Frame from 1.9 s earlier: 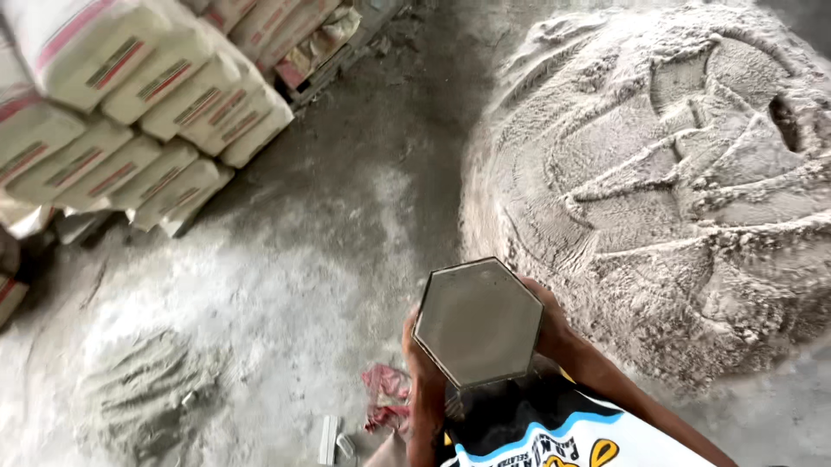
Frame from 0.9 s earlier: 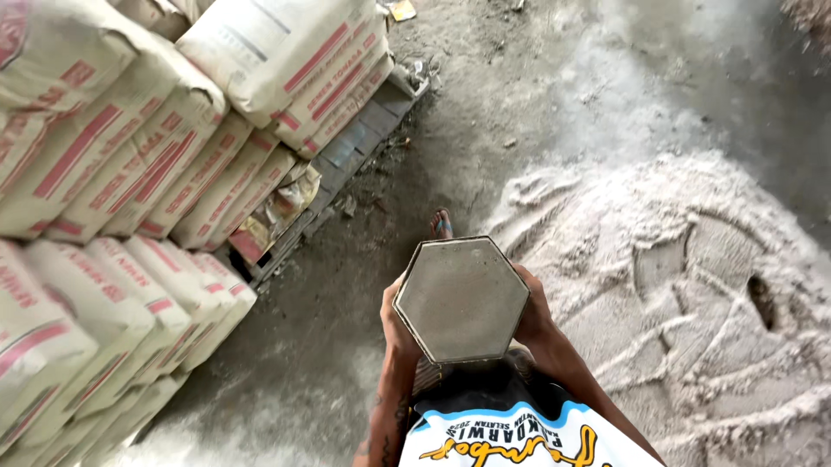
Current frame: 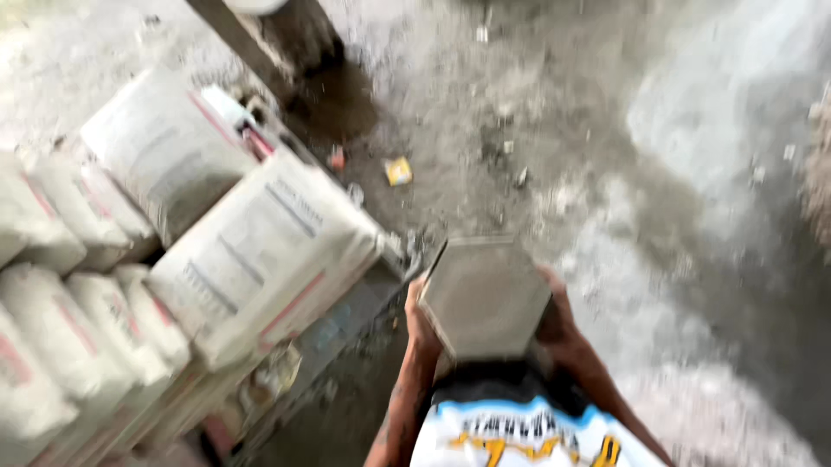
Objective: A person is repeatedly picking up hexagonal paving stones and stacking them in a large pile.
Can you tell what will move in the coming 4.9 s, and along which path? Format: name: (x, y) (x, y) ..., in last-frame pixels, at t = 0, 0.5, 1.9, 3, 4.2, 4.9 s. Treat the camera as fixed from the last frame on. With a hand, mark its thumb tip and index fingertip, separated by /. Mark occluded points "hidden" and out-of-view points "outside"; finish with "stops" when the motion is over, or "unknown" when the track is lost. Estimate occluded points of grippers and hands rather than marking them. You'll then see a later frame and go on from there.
stack of grey hexagonal pavers: (483, 298) (454, 92) outside outside outside outside
left hand: (429, 282)/(445, 285) (399, 63)/(418, 66) outside outside outside outside
right hand: (517, 292)/(516, 309) (484, 38)/(487, 46) outside outside outside outside

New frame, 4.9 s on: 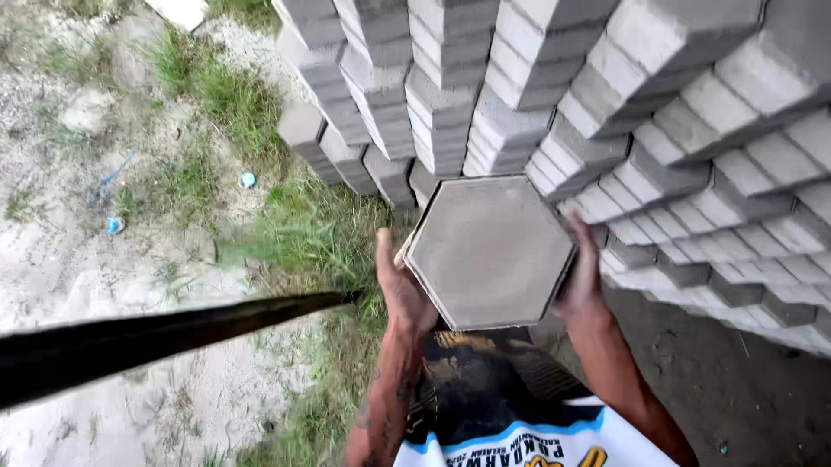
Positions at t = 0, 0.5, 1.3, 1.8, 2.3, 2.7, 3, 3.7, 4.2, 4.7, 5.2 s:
stack of grey hexagonal pavers: (490, 253) (471, 46) outside outside outside outside outside hidden hidden hidden hidden
left hand: (387, 246)/(409, 241) outside outside outside outside outside (433, 52)/(439, 24) (650, 313)/(645, 338) outside outside outside
right hand: (569, 214)/(527, 219) (520, 25)/(515, 36) outside outside outside outside (452, 52)/(455, 40) (617, 343)/(616, 336) outside outside outside

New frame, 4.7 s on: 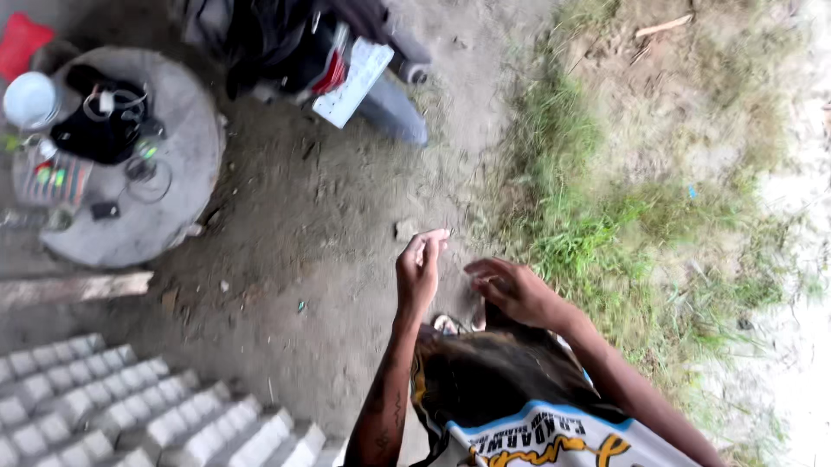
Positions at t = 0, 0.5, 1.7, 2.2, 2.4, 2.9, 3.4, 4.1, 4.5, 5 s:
left hand: (434, 246)/(445, 240) outside/(499, 5) outside outside outside outside outside outside outside outside
right hand: (475, 292)/(463, 283) (487, 10)/(477, 14) outside outside outside outside outside outside outside outside

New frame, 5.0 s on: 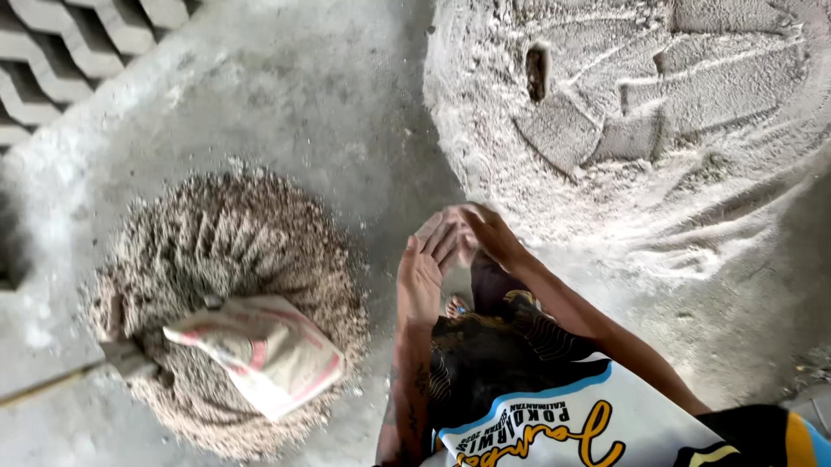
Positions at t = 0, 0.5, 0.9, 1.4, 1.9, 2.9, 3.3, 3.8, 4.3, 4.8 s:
left hand: (409, 241)/(438, 215) outside outside outside outside outside outside outside outside outside
right hand: (458, 214)/(452, 207) outside outside outside outside outside outside outside outside outside

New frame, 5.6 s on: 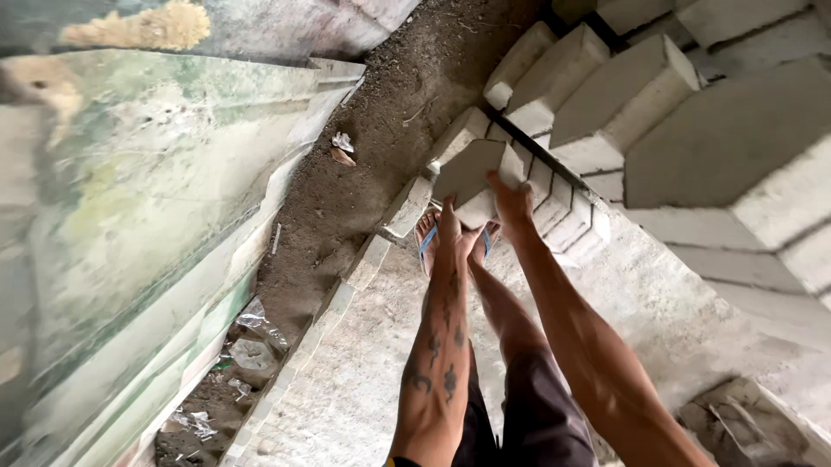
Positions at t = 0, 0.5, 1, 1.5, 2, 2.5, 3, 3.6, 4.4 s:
stack of grey hexagonal pavers: (476, 182) (439, 439) outside outside outside outside outside outside outside
left hand: (449, 187)/(456, 199) (312, 450)/(364, 394) outside outside outside outside outside outside outside
right hand: (476, 169)/(507, 183) outside/(526, 441) outside outside outside outside outside outside outside

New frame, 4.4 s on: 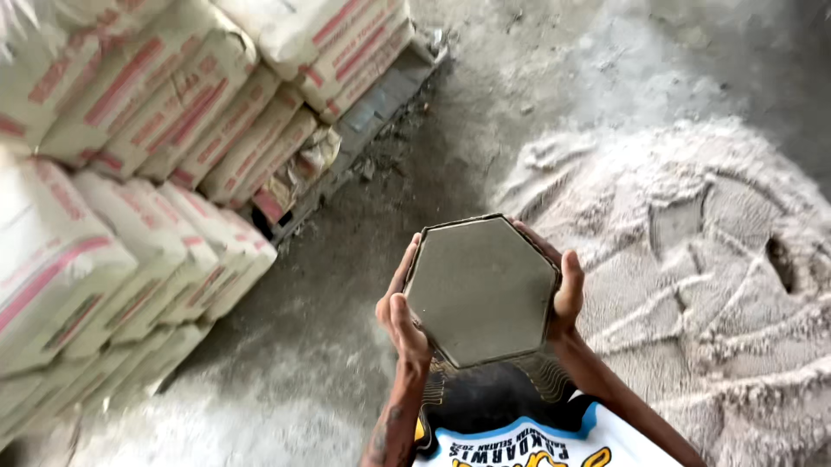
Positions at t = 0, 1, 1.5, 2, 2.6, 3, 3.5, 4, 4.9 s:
stack of grey hexagonal pavers: (482, 291) outside outside outside outside outside outside outside outside
left hand: (395, 294)/(416, 242) outside outside outside outside outside outside outside outside
right hand: (573, 245)/(516, 218) outside outside outside outside outside outside outside outside

